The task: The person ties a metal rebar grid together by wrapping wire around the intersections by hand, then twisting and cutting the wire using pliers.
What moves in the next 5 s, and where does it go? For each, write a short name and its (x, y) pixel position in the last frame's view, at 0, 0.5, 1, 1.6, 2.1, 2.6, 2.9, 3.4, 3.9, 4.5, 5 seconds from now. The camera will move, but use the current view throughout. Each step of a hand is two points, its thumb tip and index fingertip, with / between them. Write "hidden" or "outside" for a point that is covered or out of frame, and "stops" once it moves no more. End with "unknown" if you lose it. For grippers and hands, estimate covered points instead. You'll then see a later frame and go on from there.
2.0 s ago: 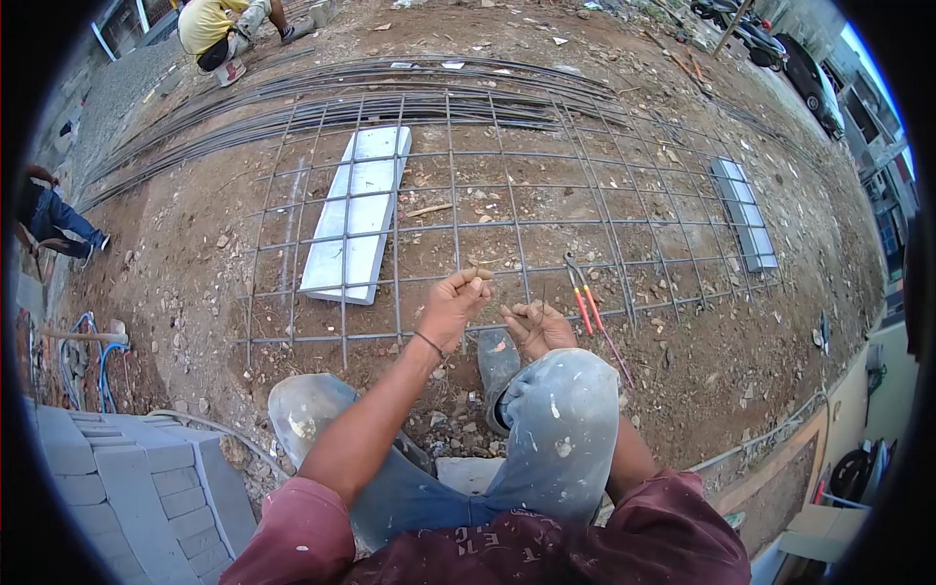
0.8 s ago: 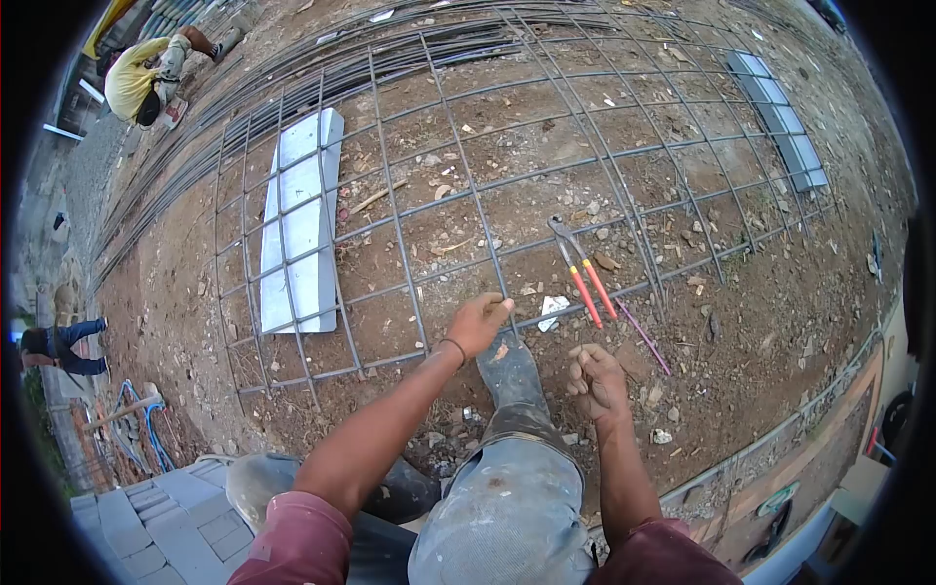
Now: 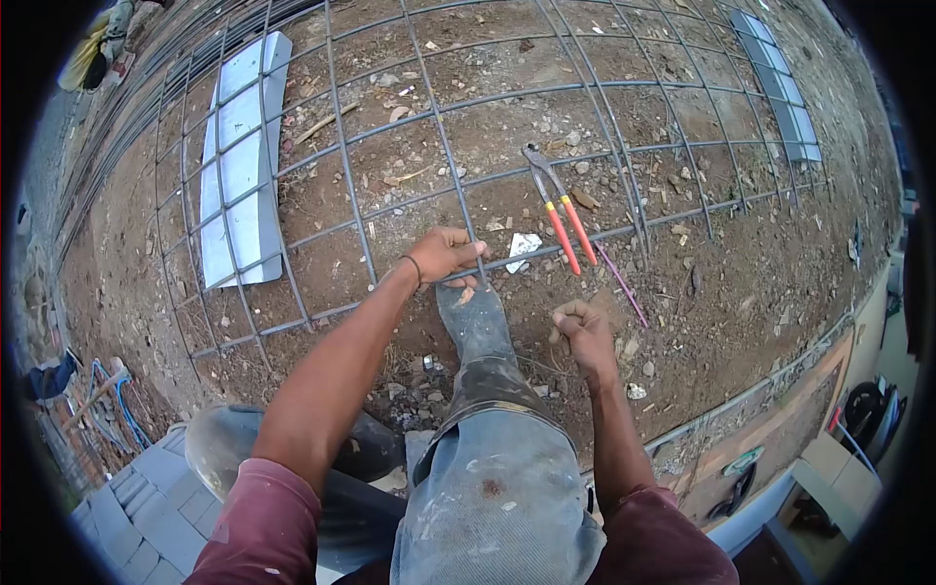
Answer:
thin tie wire: (566, 328) (550, 331) (508, 310) (476, 313) (476, 294) (480, 282) (476, 266) (482, 269) (484, 291) (480, 283) (478, 267)
left hand: (482, 244)/(481, 251) (481, 240)/(460, 239) (437, 255)/(421, 244) (468, 269)/(471, 264) (464, 274)/(472, 254) (483, 256)/(472, 268) (475, 257)/(468, 264) (487, 247)/(473, 266) (488, 246)/(472, 266) (484, 244)/(467, 256) (478, 237)/(474, 255)
right hand: (555, 313)/(552, 315) (570, 304)/(563, 304) (518, 286)/(513, 283) (489, 287)/(487, 291) (488, 275)/(479, 280) (493, 263)/(500, 266) (475, 244)/(478, 238) (493, 258)/(494, 254) (490, 267)/(486, 268) (491, 265)/(491, 255) (494, 238)/(482, 241)

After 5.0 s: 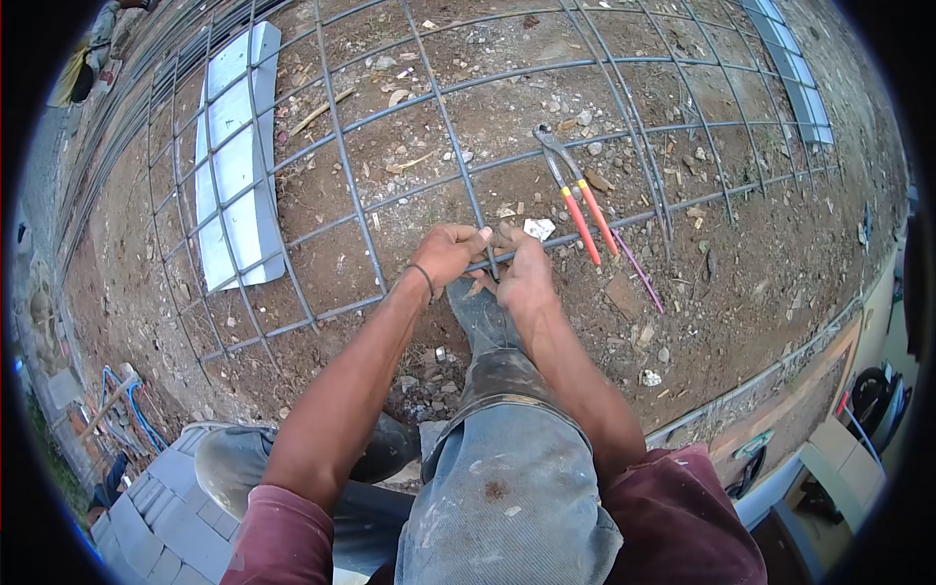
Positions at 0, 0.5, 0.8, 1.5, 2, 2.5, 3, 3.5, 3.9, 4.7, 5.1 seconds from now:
pliers with red and yellow handles: (575, 190) (575, 190) (575, 190) (575, 190) (575, 190) (575, 190) (575, 190) (575, 190) (575, 190) (568, 185) (548, 222)
thin tie wire: (490, 260) (493, 249) (487, 248) (498, 265) (506, 258) (503, 254) (496, 260) (482, 243) (512, 265) (502, 253) (499, 257)
left hand: (489, 228)/(486, 246) (482, 207)/(490, 247) (480, 210)/(487, 249) (496, 240)/(492, 254) (496, 253)/(496, 247) (493, 254)/(492, 250) (493, 243)/(492, 252) (483, 251)/(491, 250) (496, 250)/(496, 252) stops
right hand: (506, 228)/(493, 232) (507, 244)/(514, 228) (490, 251)/(497, 245) (515, 267)/(507, 280) (527, 235)/(524, 239) (525, 224)/(523, 238) (510, 260)/(510, 251) (491, 218)/(498, 217) (535, 274)/(543, 280) (565, 194)/(582, 182) (555, 237)/(560, 207)

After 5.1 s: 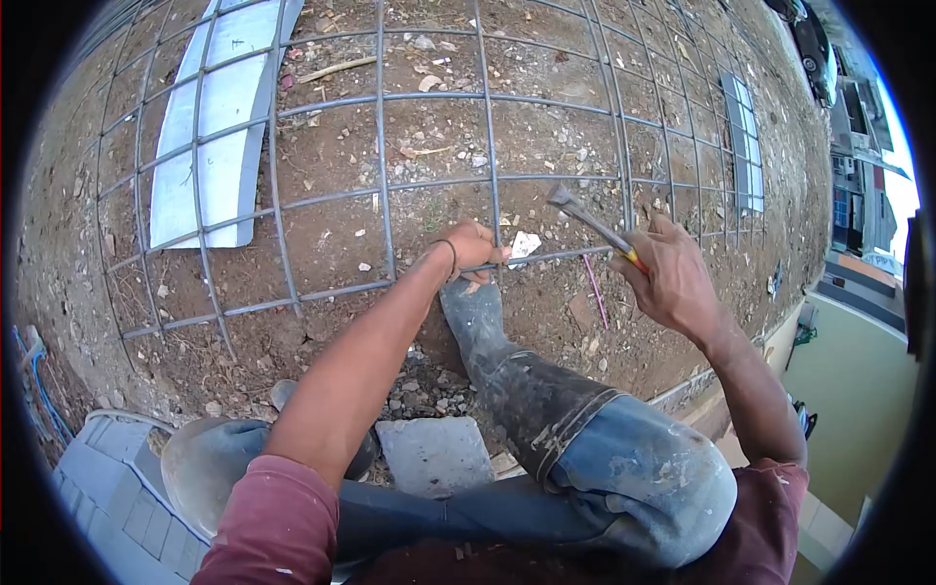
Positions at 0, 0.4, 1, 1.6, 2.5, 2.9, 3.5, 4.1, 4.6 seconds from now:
pliers with red and yellow handles: (620, 246) (551, 295) (557, 286) (558, 288) (562, 271) (549, 309) (552, 291) (556, 274) (555, 296)
left hand: (506, 249)/(498, 259) (508, 244)/(502, 258) (509, 244)/(500, 259) (509, 244)/(498, 260) (508, 244)/(497, 252) (498, 236)/(491, 243) (511, 262)/(522, 278) (531, 245)/(559, 248) (537, 250)/(551, 257)
right hand: (623, 257)/(629, 236) (580, 318)/(577, 272) (575, 299)/(583, 255) (577, 293)/(583, 262) (578, 268)/(582, 259) (554, 338)/(567, 336) (566, 305)/(585, 315) (577, 277)/(591, 251) (572, 333)/(576, 333)

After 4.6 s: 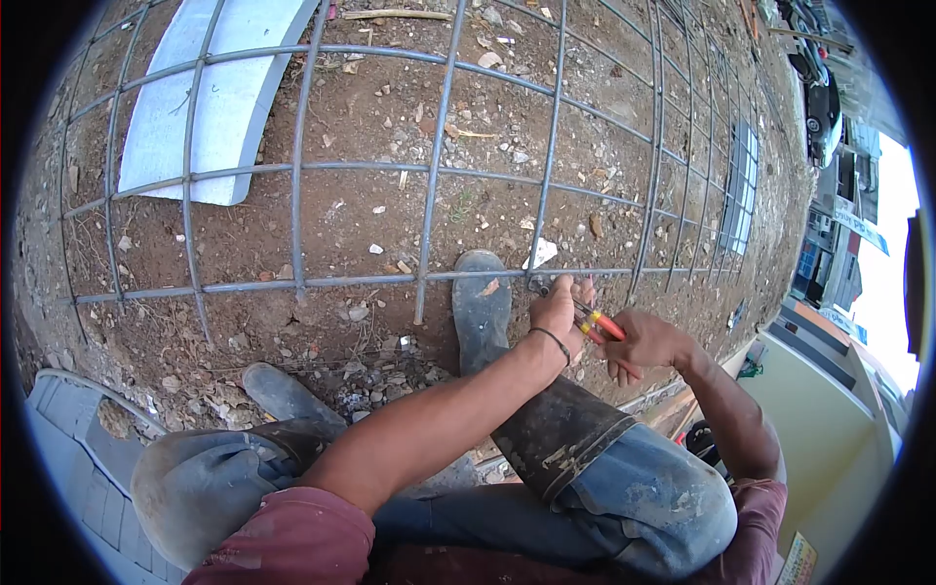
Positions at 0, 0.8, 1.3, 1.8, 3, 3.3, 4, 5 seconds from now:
pliers with red and yellow handles: (588, 320) (583, 326) (587, 327) (574, 367) (610, 355) stops
thin tie wire: (537, 281) (541, 281) (569, 282) (569, 286) (573, 297) (569, 300) (567, 299) (600, 326)
single steel rebar rod: (655, 129) (655, 129) (655, 129) (655, 129) (659, 126) (661, 132) (664, 150) (744, 263)
left hand: (565, 265)/(576, 274) (576, 286)/(582, 301) (611, 287)/(591, 282) (587, 280)/(555, 220) (578, 292)/(585, 270) (575, 296)/(583, 272) (572, 292)/(580, 275) (614, 303)/(618, 240)
right hand: (601, 360)/(600, 358) (590, 354)/(586, 361) (575, 358)/(571, 354) (570, 384)/(573, 352) (604, 290)/(595, 283) (607, 295)/(599, 289) (603, 291)/(599, 285) (599, 343)/(597, 323)

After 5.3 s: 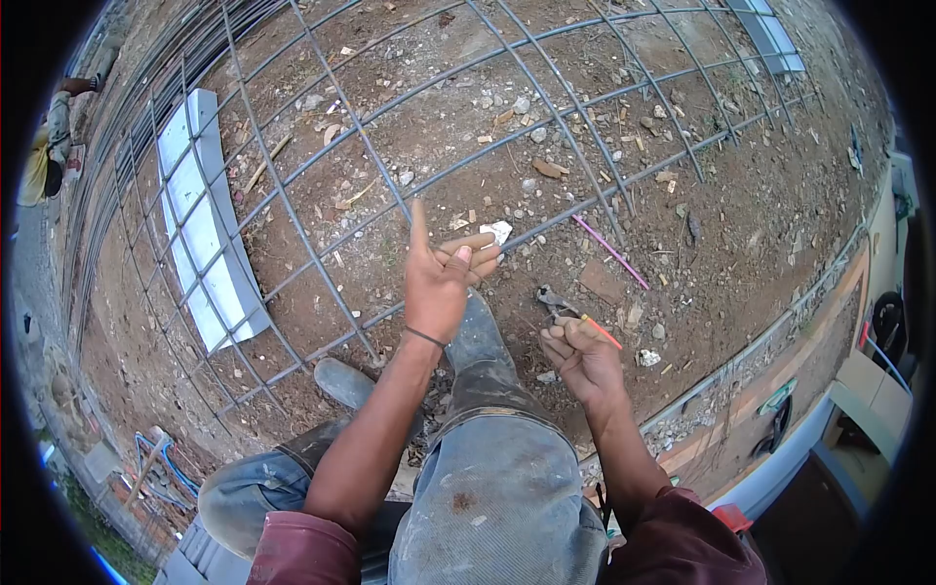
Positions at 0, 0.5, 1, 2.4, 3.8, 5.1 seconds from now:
thin tie wire: (512, 303) (508, 278) (529, 296) (535, 298) (535, 297) (530, 304)
single steel rebar rod: (551, 108) (551, 108) (551, 108) (512, 95) (386, 32) (465, 83)
left hand: (460, 238)/(407, 203) (483, 231)/(438, 203) (534, 294)/(515, 209) (509, 229)/(505, 213) (518, 184)/(522, 186) (537, 208)/(536, 215)
right hand: (569, 320)/(559, 314) (522, 292)/(518, 274) (531, 276)/(517, 276) (564, 266)/(560, 266) (544, 265)/(545, 266) (553, 279)/(550, 280)

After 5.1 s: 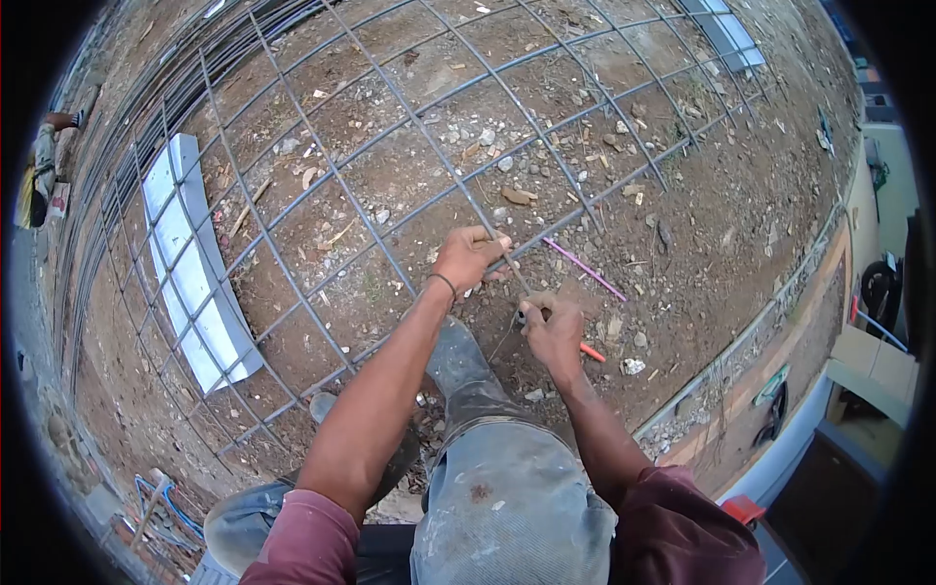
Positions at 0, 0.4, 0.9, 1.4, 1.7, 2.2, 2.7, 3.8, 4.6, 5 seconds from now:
thin tie wire: (509, 328) (507, 376) (490, 323) (490, 303) (489, 291) (491, 296) (517, 273) (510, 265) (501, 269) (502, 262)
left hand: (507, 236)/(507, 243) (508, 238)/(502, 240) (508, 237)/(491, 237) (508, 242)/(491, 239) (507, 242)/(496, 250) (515, 257)/(502, 266) (511, 255)/(506, 265) (508, 239)/(506, 265) (500, 238)/(486, 242) (499, 237)/(497, 244)
right hand: (528, 302)/(526, 303) (530, 338)/(520, 339) (522, 291)/(517, 287) (503, 284)/(498, 283) (504, 272)/(498, 273) (503, 275)/(499, 259) (526, 277)/(526, 260) (531, 250)/(528, 252) (503, 253)/(495, 252) (520, 251)/(502, 240)

